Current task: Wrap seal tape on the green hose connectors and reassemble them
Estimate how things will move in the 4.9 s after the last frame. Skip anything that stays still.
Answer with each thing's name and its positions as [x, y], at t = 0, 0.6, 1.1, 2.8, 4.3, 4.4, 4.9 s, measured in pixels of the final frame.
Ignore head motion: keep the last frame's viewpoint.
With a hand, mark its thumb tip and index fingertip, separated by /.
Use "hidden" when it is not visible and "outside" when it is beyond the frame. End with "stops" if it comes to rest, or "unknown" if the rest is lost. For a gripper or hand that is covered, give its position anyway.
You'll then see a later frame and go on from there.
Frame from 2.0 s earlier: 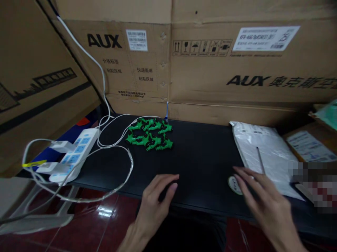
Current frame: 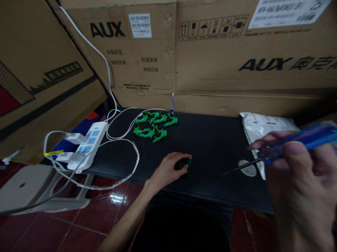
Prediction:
blue-handled screwdriver: hidden [213, 133] [210, 136] [177, 146] [204, 125] [202, 127] [193, 127]

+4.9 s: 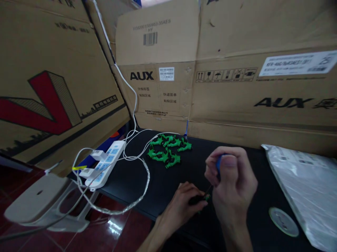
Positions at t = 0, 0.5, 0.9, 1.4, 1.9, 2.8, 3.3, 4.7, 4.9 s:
blue-handled screwdriver: [218, 170] [230, 173] [222, 173] [228, 179] [226, 176] [230, 176] [230, 172] outside outside
left hand: [208, 207]/[209, 199] [206, 204]/[207, 200] [207, 203]/[209, 196] [210, 207]/[208, 194] [210, 206]/[210, 197] [206, 196]/[205, 194] [208, 195]/[210, 195] [206, 205]/[211, 194] [203, 200]/[208, 192]
right hand: [225, 154]/[214, 162] [233, 150]/[226, 153] [217, 155]/[216, 154] [240, 154]/[230, 158] [246, 155]/[221, 164] [210, 167]/[218, 155] [203, 158]/[209, 149] outside outside

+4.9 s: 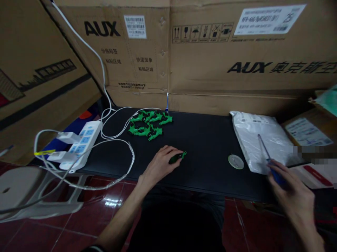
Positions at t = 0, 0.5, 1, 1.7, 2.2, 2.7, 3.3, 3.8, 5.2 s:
blue-handled screwdriver: [272, 165] [264, 157] [264, 157] [264, 157] [247, 143] [208, 112] [161, 120] [160, 121] [157, 126]
small black valve knob: hidden hidden [169, 154] [165, 157] [149, 161] [150, 162] [154, 160] stops
left hand: [181, 159]/[185, 153] [181, 160]/[186, 153] [179, 154]/[180, 148] [175, 157]/[175, 150] [159, 155]/[159, 154] [160, 158]/[158, 154] [163, 160]/[163, 153] stops
right hand: [262, 173]/[265, 167] [236, 166]/[233, 160] [203, 156]/[199, 154] [222, 152]/[220, 151] unknown

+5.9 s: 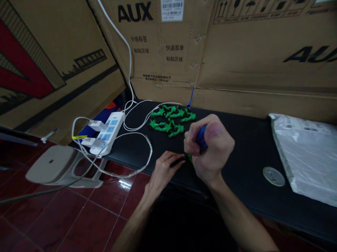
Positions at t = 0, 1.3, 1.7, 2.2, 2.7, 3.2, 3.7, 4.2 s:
blue-handled screwdriver: [200, 141] [196, 172] [198, 174] [194, 176] [194, 178] [188, 175] [205, 196] outside
green Y-shaped hose connector: [190, 159] [190, 159] [190, 159] [190, 159] [190, 159] [190, 159] [190, 159] [206, 164]
small black valve knob: [178, 161] [173, 153] [177, 155] [172, 158] [171, 158] [166, 154] [168, 153] [173, 151]
left hand: [183, 161]/[185, 156] [174, 155]/[173, 149] [169, 152]/[173, 156] [172, 157]/[175, 157] [173, 159]/[174, 150] [168, 155]/[171, 146] [170, 155]/[172, 148] [193, 162]/[196, 152]
right hand: [211, 119]/[195, 139] [176, 154]/[175, 157] [177, 154]/[177, 157] [175, 158]/[174, 160] [174, 158]/[172, 159] [173, 160]/[171, 154] [181, 173]/[181, 172] outside/[310, 173]

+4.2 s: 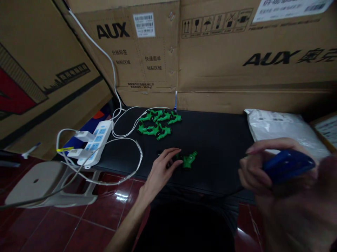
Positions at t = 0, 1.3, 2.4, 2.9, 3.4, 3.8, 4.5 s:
blue-handled screwdriver: [271, 172] [193, 127] [189, 123] [192, 127] [185, 127] stops
left hand: [180, 161]/[182, 151] [187, 160]/[189, 158] [183, 161]/[189, 160] [184, 161]/[189, 160] stops
right hand: [310, 144]/[252, 154] [189, 102]/[193, 116] [191, 117]/[190, 118] [199, 113]/[195, 113] [194, 106]/[181, 117] [201, 101]/[182, 116] [196, 106]/[179, 113]

